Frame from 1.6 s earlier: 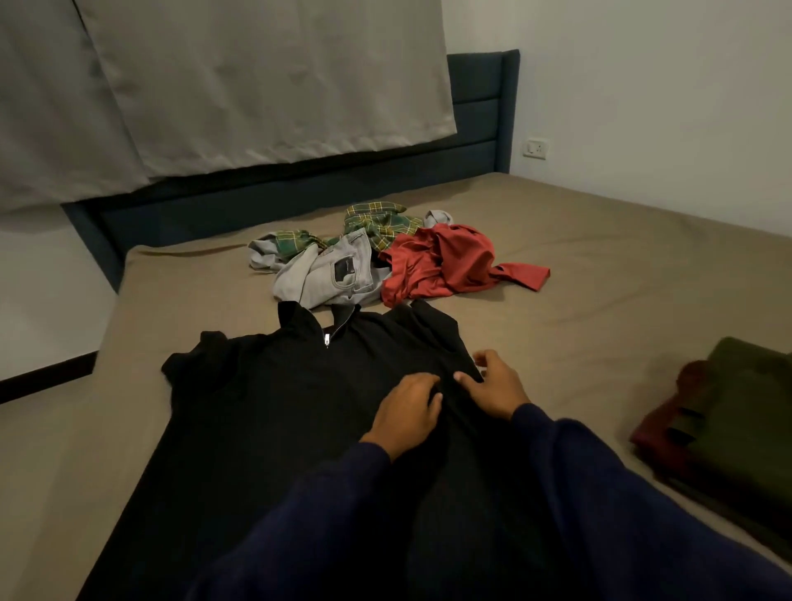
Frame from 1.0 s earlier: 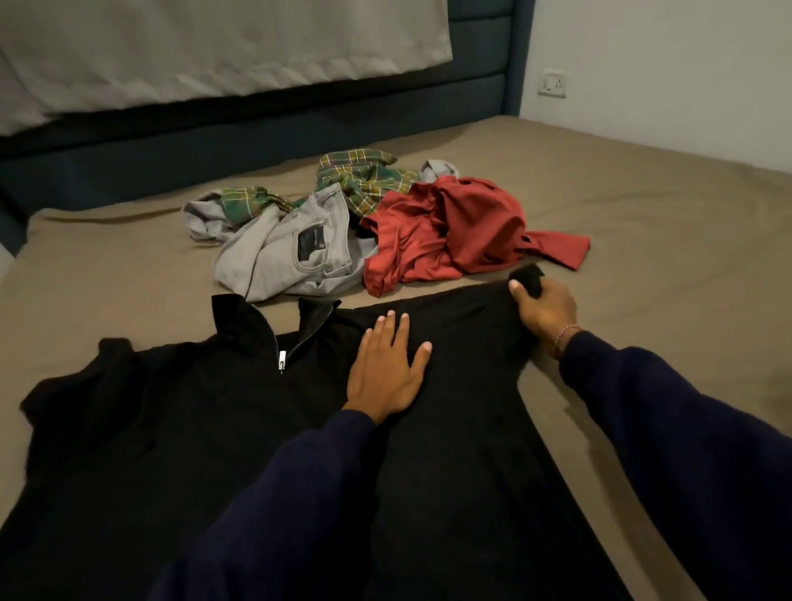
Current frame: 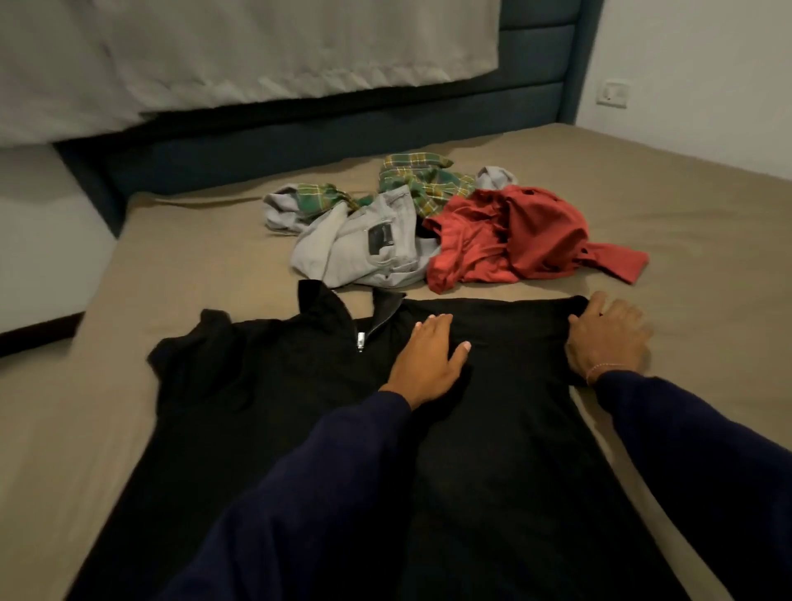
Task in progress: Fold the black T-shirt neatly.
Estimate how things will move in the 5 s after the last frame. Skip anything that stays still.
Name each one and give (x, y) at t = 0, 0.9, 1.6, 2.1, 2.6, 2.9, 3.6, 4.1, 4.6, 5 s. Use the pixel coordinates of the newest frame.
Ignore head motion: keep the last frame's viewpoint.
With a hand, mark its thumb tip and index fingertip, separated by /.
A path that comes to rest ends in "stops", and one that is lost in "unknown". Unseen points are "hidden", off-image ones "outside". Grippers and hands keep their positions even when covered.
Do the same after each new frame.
black zip-collar T-shirt: (359, 477) (363, 455) (346, 450) (337, 504) outside outside outside (443, 593) (447, 585) (450, 570)
left hand: (466, 342)/(447, 314) (121, 350)/(122, 353) (79, 370)/(81, 365) (44, 440)/(22, 447) outside outside (118, 588)/(121, 565) (268, 545)/(246, 582) (280, 563)/(289, 579) (234, 554)/(234, 534)
right hand: (577, 323)/(605, 313) (182, 391)/(219, 338) (155, 379)/(218, 329) outside/(66, 519) outside outside outside outside outside outside

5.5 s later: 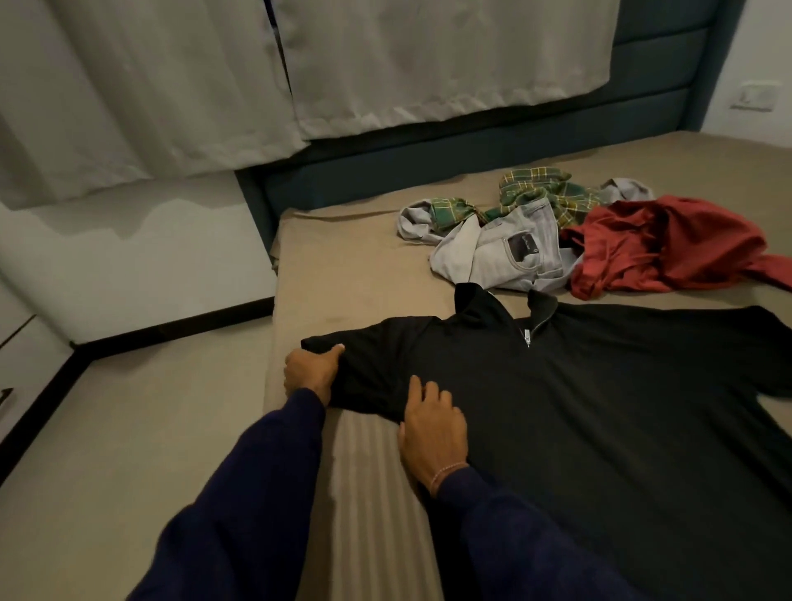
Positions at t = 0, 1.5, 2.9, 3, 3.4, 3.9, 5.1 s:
black zip-collar T-shirt: (582, 459) (581, 449) (575, 451) (574, 446) (573, 450) (565, 449) (599, 443)
left hand: (345, 346)/(319, 361) (471, 334)/(461, 313) (445, 338)/(446, 351) (440, 337)/(442, 349) (438, 339)/(442, 338) (432, 341)/(435, 342) (446, 311)/(474, 323)
right hand: (404, 448)/(418, 401) (566, 307)/(566, 307) (441, 294)/(466, 291) (447, 285)/(467, 289) (430, 309)/(453, 279) (448, 283)/(460, 274) (469, 324)/(489, 305)

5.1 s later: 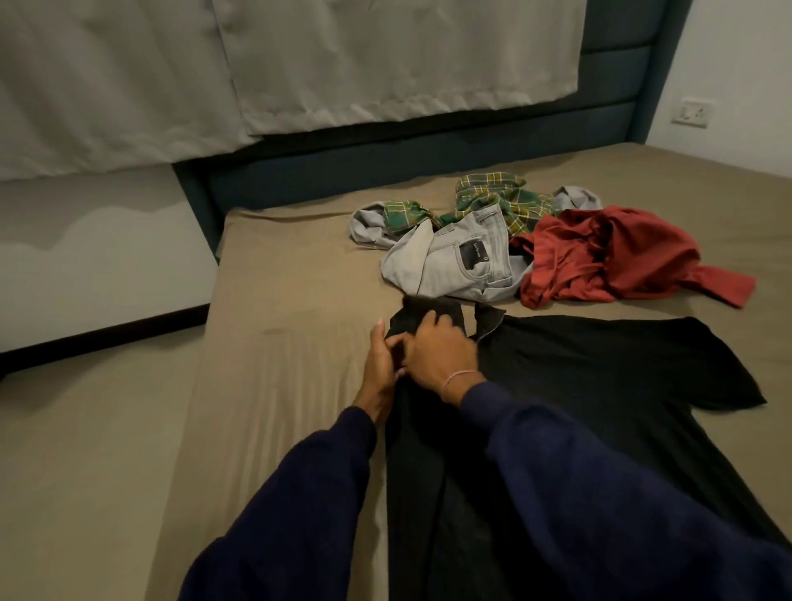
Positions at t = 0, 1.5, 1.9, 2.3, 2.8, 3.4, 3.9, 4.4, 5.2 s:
black zip-collar T-shirt: (544, 459) outside outside outside outside (626, 580) (668, 583) (607, 559) (568, 554)
left hand: (387, 325)/(419, 337) outside outside outside outside outside/(746, 475) (698, 399)/(674, 411) (767, 479)/(713, 460) (601, 417)/(610, 417)
right hand: (411, 338)/(433, 317) outside outside outside outside outside outside outside outside/(650, 531)

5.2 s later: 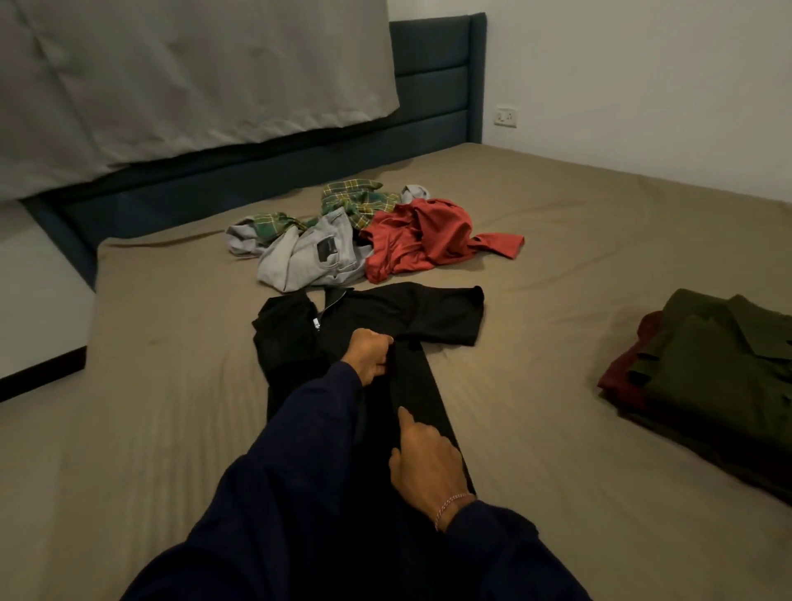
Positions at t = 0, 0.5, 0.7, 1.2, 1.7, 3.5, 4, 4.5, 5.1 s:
black zip-collar T-shirt: (365, 427) (357, 444) (358, 453) (351, 481) (356, 487) (331, 395) (332, 405) (343, 429) (349, 468)
left hand: (391, 343)/(395, 341) (362, 393)/(353, 385) (367, 413)/(359, 412) (376, 470)/(379, 469) (362, 475)/(337, 461) unknown
right hand: (391, 445)/(401, 396) (379, 523)/(394, 477) (402, 545)/(394, 491) outside/(403, 585) outside (301, 318)/(314, 301) (317, 326)/(320, 308) (385, 432)/(404, 402) (433, 549)/(462, 552)

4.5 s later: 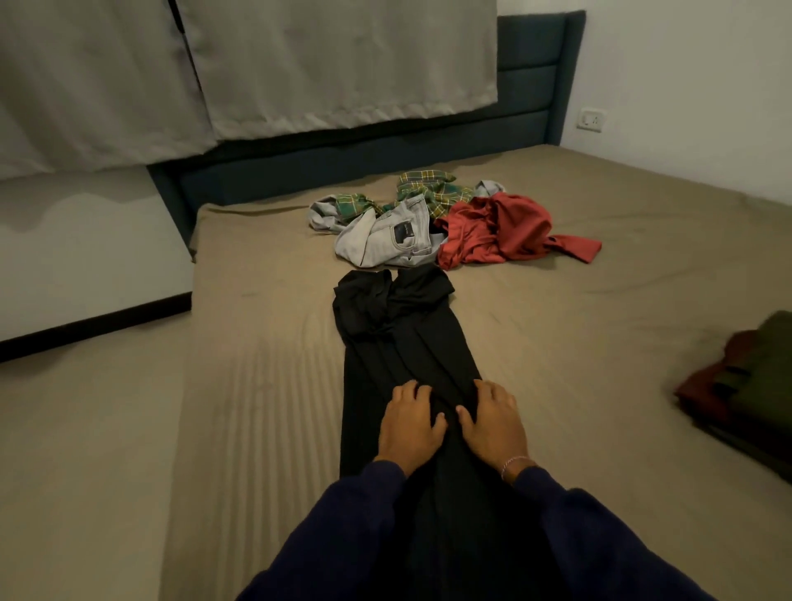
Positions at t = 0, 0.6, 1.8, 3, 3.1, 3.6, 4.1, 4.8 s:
black zip-collar T-shirt: (418, 397) (432, 428) (430, 478) (423, 410) (423, 406) (421, 412) (424, 442) outside
left hand: (444, 411)/(424, 393) (448, 510)/(427, 509) outside/(350, 600) (330, 400)/(350, 424) (340, 432)/(335, 450) (367, 498)/(348, 511) (348, 541)/(330, 531) outside
right hand: (459, 406)/(478, 382) (505, 516)/(531, 526) outside (509, 387)/(511, 380) (517, 412)/(522, 398) (509, 486)/(519, 506) (536, 522)/(554, 510) outside

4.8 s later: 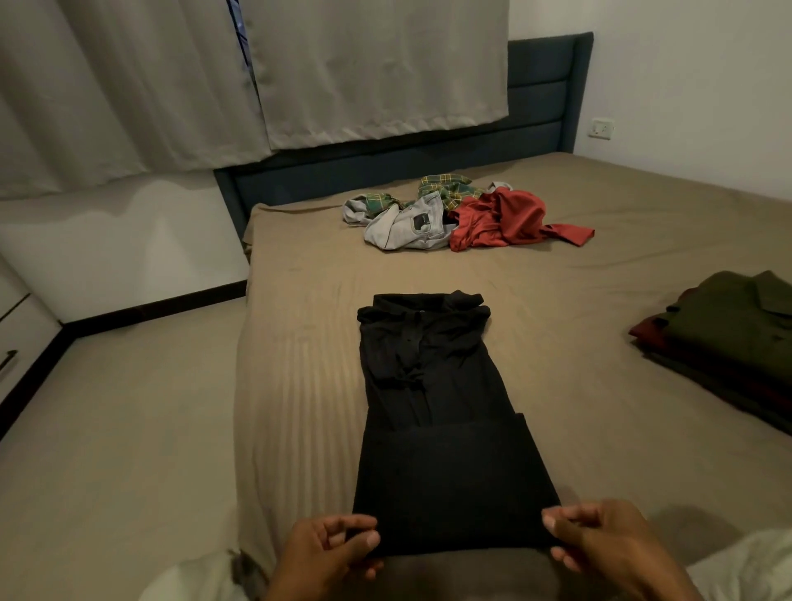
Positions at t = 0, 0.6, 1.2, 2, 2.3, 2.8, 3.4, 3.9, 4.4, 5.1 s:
black zip-collar T-shirt: (442, 421) (437, 381) (430, 369) (436, 405) (432, 366) (428, 341) (429, 354) (434, 347) (480, 283) (751, 378)
left hand: (374, 550)/(375, 530) (362, 406)/(362, 408) (376, 387)/(362, 399) (371, 456)/(353, 461) (368, 362)/(371, 373) (412, 332)/(403, 316) (413, 347)/(400, 329) (391, 335)/(383, 345) (424, 254)/(416, 279) (662, 306)/(647, 312)
right hand: (547, 527)/(545, 527) (531, 401)/(532, 404) (486, 388)/(508, 384) (504, 447)/(520, 398) (507, 363)/(501, 372) (436, 324)/(450, 313) (432, 358)/(443, 327) (399, 386)/(413, 327) (483, 277)/(496, 271) outside

